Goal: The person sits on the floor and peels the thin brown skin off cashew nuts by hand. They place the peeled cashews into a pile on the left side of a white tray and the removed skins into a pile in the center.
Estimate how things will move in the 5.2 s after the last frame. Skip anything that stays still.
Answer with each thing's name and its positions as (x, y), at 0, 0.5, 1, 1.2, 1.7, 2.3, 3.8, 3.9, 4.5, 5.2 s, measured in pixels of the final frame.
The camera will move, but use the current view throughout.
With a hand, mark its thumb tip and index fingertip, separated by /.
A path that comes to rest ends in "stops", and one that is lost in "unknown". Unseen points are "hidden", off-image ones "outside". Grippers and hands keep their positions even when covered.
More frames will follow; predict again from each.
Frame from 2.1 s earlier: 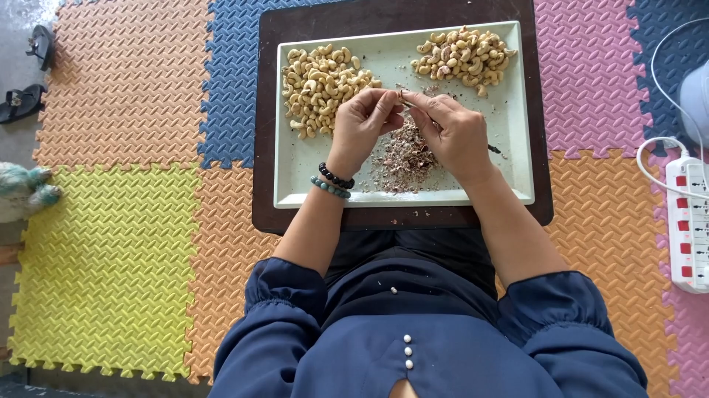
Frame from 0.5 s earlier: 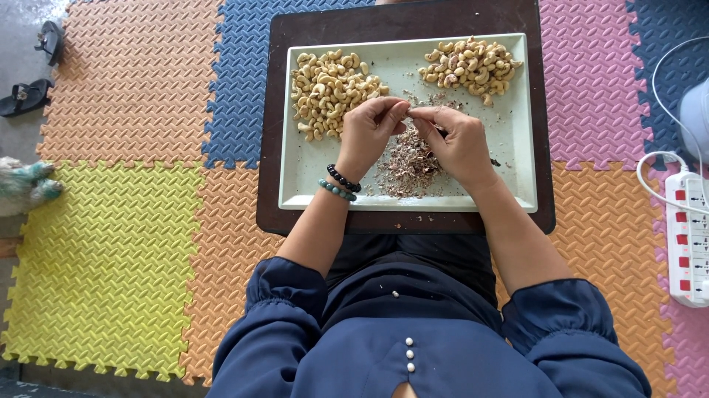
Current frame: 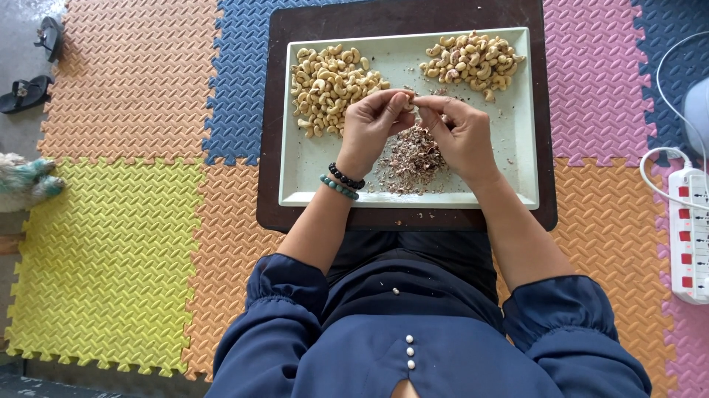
small black-handled knife: (442, 118) (441, 122) (443, 121) (441, 119) (450, 121) (445, 125) (458, 124) (454, 124) (463, 126) (458, 132)
left hand: (400, 96)/(409, 93) (399, 95)/(405, 89) (401, 98)/(409, 86) (402, 99)/(408, 86) (403, 99)/(409, 88) (404, 102)/(410, 95) (407, 105)/(415, 104) (407, 105)/(414, 101) (410, 108)/(420, 109) (411, 115)/(413, 110)

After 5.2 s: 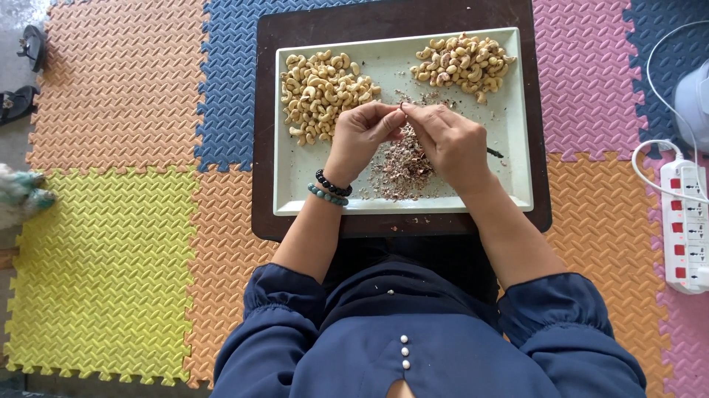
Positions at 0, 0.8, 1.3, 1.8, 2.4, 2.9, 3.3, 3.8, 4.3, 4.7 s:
left hand: (399, 113)/(401, 108) (393, 104)/(397, 96) (394, 107)/(397, 98) (399, 104)/(402, 95) stops
right hand: (410, 116)/(405, 109) (405, 112)/(403, 102) (404, 116)/(403, 102) (408, 116)/(407, 104) (415, 105)/(408, 98) (407, 112)/(403, 102) (408, 113)/(404, 104) (414, 106)/(408, 98) (409, 118)/(414, 90) (407, 115)/(408, 94)

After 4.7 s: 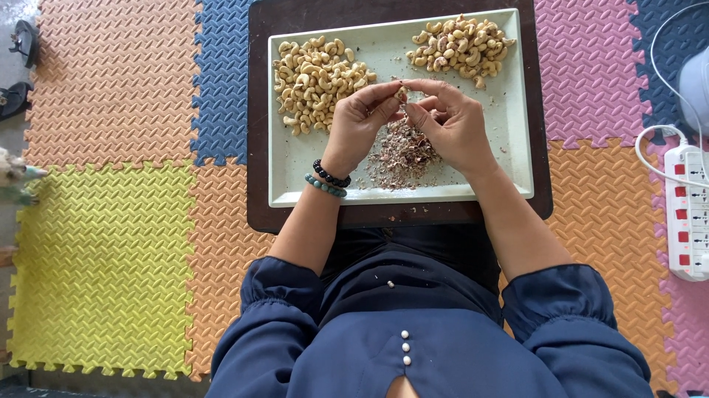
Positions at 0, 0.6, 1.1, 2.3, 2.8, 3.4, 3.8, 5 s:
small black-handled knife: (436, 114) (436, 113) (450, 116) (434, 114) (511, 65) (473, 85) (452, 105) (442, 113)
cashew nut: hidden hidden hidden hidden hidden (445, 78) (398, 92) (399, 94)
left hand: (397, 100)/(400, 81) (399, 101)/(401, 87) (398, 96)/(401, 92) (400, 104)/(398, 83) (347, 72)/(327, 45) (409, 108)/(422, 78) (395, 98)/(397, 83) (398, 100)/(399, 81)
right hand: (403, 105)/(404, 82) (407, 97)/(404, 82) (411, 99)/(404, 90) (402, 98)/(397, 81) (494, 55)/(526, 13) (440, 80)/(464, 33) (423, 91)/(426, 61) (410, 99)/(405, 83)

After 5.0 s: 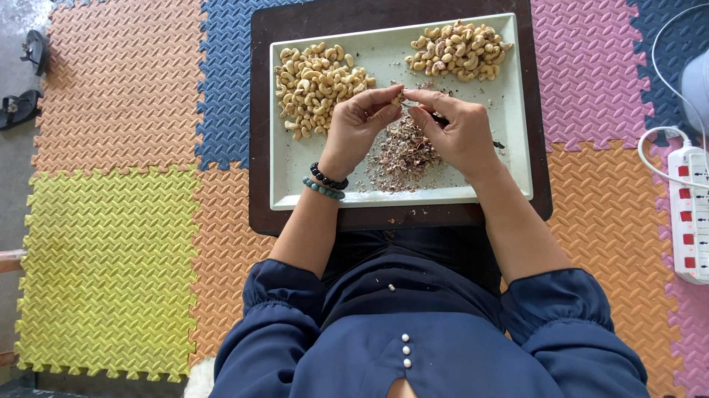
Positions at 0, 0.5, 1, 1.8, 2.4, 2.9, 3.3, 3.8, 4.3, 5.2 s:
small black-handled knife: (440, 118) (445, 118) (441, 116) (446, 121) (438, 117) (445, 120) (440, 122) (440, 120) (446, 120) (478, 78)
right hand: (408, 105)/(403, 89) (411, 104)/(404, 96) (416, 102)/(414, 86) (417, 103)/(406, 91) (409, 106)/(403, 90) (414, 105)/(406, 96) (411, 110)/(404, 100) (410, 102)/(405, 95) (417, 100)/(409, 90) (464, 80)/(474, 37)

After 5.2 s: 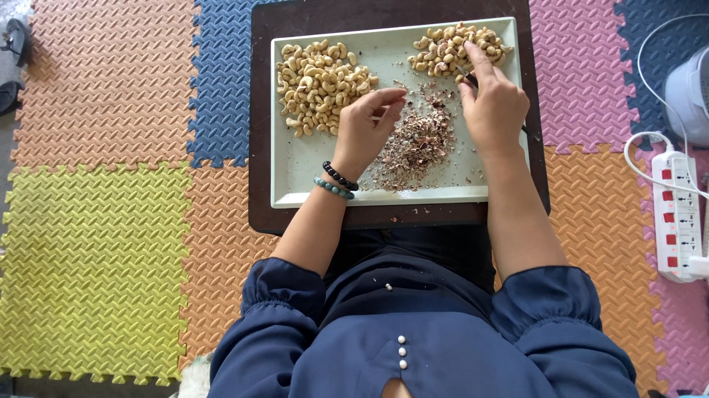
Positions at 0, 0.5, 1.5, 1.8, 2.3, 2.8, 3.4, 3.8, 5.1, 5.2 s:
small black-handled knife: (473, 81) (458, 111) (436, 123) (436, 121) (437, 116) (435, 117) (433, 119) (443, 114) stops
cashew nut: (461, 80) (397, 94) (395, 97) (395, 97) (398, 94) stops
left hand: (402, 106)/(406, 93) (394, 105)/(397, 82) (390, 102)/(393, 78) (394, 100)/(398, 84) (392, 97)/(396, 80) (402, 105)/(402, 82) (398, 103)/(398, 88) (399, 103)/(400, 85) (400, 101)/(401, 76) (394, 96)/(399, 78)
right hand: (459, 83)/(470, 40) (434, 92)/(426, 76) (406, 107)/(399, 102) (407, 102)/(398, 97) (409, 105)/(406, 85) (408, 104)/(405, 81) (406, 103)/(402, 92) (418, 96)/(413, 81) (413, 103)/(409, 85) (410, 104)/(406, 87)

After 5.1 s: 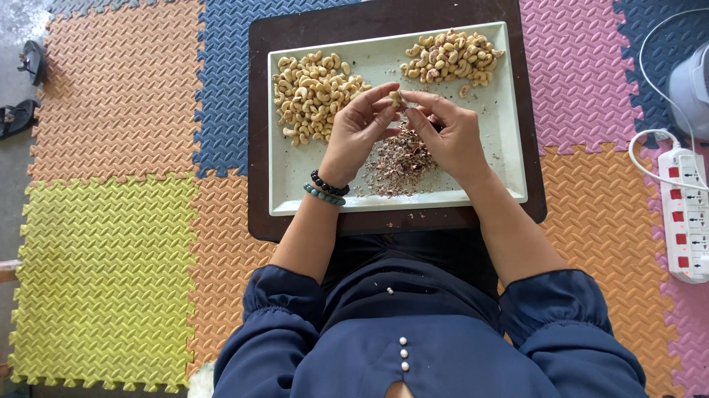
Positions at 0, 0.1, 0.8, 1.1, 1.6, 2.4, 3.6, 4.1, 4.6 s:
small black-handled knife: (435, 122) (435, 122) (429, 129) (430, 128) (431, 128) (427, 131) (426, 132) (427, 129) (430, 120)
left hand: (394, 107)/(395, 82) (388, 102)/(393, 84) (383, 99)/(394, 95) (385, 101)/(396, 100) (381, 100)/(391, 94) stops
right hand: (406, 109)/(402, 92) (404, 110)/(399, 93) (395, 115)/(391, 102) (398, 116)/(392, 107) (401, 116)/(396, 101) (399, 113)/(392, 106) (396, 117)/(391, 110) (397, 115)/(391, 104) (406, 113)/(399, 98)

